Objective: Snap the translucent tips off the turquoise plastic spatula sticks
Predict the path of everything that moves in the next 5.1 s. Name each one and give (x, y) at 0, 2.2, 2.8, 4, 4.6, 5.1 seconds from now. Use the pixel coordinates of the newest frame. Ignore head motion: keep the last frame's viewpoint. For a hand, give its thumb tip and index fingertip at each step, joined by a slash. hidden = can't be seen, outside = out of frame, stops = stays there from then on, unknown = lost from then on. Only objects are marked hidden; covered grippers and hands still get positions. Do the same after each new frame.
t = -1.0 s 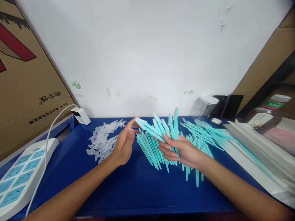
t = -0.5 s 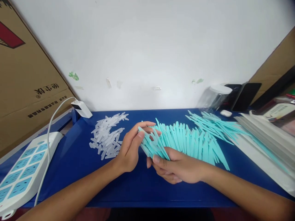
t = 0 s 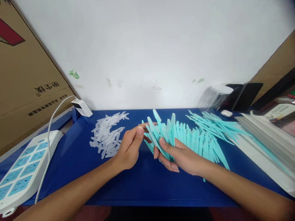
bunch of turquoise plastic sticks: (163, 135) hidden (232, 127) (200, 143) (199, 143) (192, 141)
left hand: (142, 130)/(156, 125) (148, 132)/(151, 128) (142, 126)/(141, 127) (150, 136)/(149, 140) stops

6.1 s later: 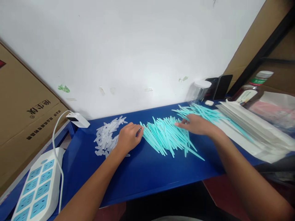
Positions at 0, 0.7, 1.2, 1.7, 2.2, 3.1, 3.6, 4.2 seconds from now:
small bunch of turquoise plastic sticks: hidden (169, 104) (167, 114) (165, 117) (164, 121) (162, 124) (165, 121) (160, 129)
translucent plastic tip: hidden hidden (129, 146) (134, 122) (136, 121) (145, 127) hidden hidden
translucent plastic tip: hidden hidden hidden (131, 145) (131, 145) (131, 145) (133, 141) (144, 127)
left hand: (143, 129)/(142, 132) (126, 123)/(122, 128) (132, 143)/(127, 143) (137, 122)/(138, 118) (136, 119)/(136, 121) (143, 127)/(141, 129) (138, 141)/(134, 142) (145, 127)/(143, 122)
right hand: (175, 125)/(186, 128) (169, 108)/(169, 112) (163, 116)/(172, 121) (161, 118)/(160, 123) (158, 124)/(159, 129) (158, 127)/(165, 133) (159, 122)/(165, 129) (156, 130)/(163, 135)

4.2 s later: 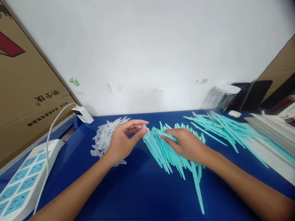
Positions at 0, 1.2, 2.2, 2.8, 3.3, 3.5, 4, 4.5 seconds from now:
small bunch of turquoise plastic sticks: (167, 136) (164, 141) (164, 141) (164, 126) (176, 117) (173, 121) (170, 126) (171, 125)
translucent plastic tip: (146, 130) (154, 138) hidden hidden hidden hidden hidden hidden
left hand: (147, 130)/(147, 124) (151, 139)/(157, 141) (155, 139)/(158, 136) (137, 122)/(136, 125) (134, 118)/(134, 121) (137, 121)/(137, 123) (135, 118)/(137, 121) (124, 139)/(120, 138)
right hand: (162, 137)/(169, 143) (160, 143)/(164, 146) (159, 143)/(168, 149) (167, 130)/(174, 135) (170, 119)/(173, 127) (165, 128)/(167, 130) (165, 130)/(169, 138) (166, 128)/(177, 135)

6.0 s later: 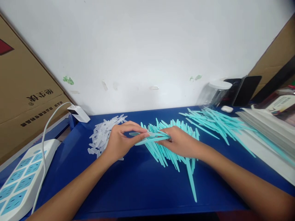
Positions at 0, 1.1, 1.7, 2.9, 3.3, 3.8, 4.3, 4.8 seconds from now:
small bunch of turquoise plastic sticks: (157, 137) (158, 135) (158, 134) (155, 142) (159, 129) (163, 126) stops
translucent plastic tip: hidden hidden hidden hidden hidden hidden (116, 136) (127, 122)
left hand: (148, 135)/(148, 133) (146, 130)/(145, 132) (147, 132)/(146, 133) (156, 142)/(155, 143) (137, 126)/(135, 126) (135, 145)/(132, 139) (122, 143)/(116, 142) (131, 124)/(131, 125)
right hand: (157, 140)/(166, 145) (158, 138)/(167, 143) (158, 137)/(167, 143) (159, 145)/(154, 140) (159, 134)/(159, 130) (159, 129)/(162, 125) (159, 130)/(162, 126) (164, 127)/(166, 129)

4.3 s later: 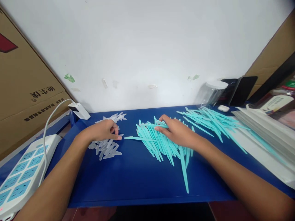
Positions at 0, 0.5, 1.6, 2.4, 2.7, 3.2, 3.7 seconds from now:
small bunch of turquoise plastic sticks: (160, 124) (160, 122) (153, 129) (157, 137) (156, 137) (154, 131) (172, 113)
translucent plastic tip: (115, 133) (125, 119) (145, 124) (152, 136) hidden hidden hidden
left hand: (121, 139)/(115, 138) (130, 121)/(130, 122) (142, 126)/(146, 123) (148, 139)/(158, 137) (147, 136)/(157, 137) (147, 132)/(150, 129) (137, 121)/(143, 124)
right hand: (156, 127)/(159, 124) (161, 123)/(162, 126) (153, 133)/(159, 139) (155, 141)/(154, 132) (154, 140)/(152, 132) (152, 135)/(155, 137) (166, 109)/(163, 119)

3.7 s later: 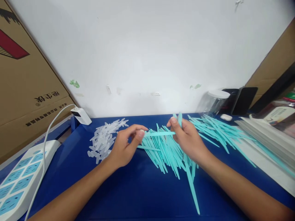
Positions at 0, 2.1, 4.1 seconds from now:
left hand: (142, 130)/(147, 133) (171, 188)/(176, 149) (166, 175)/(175, 160)

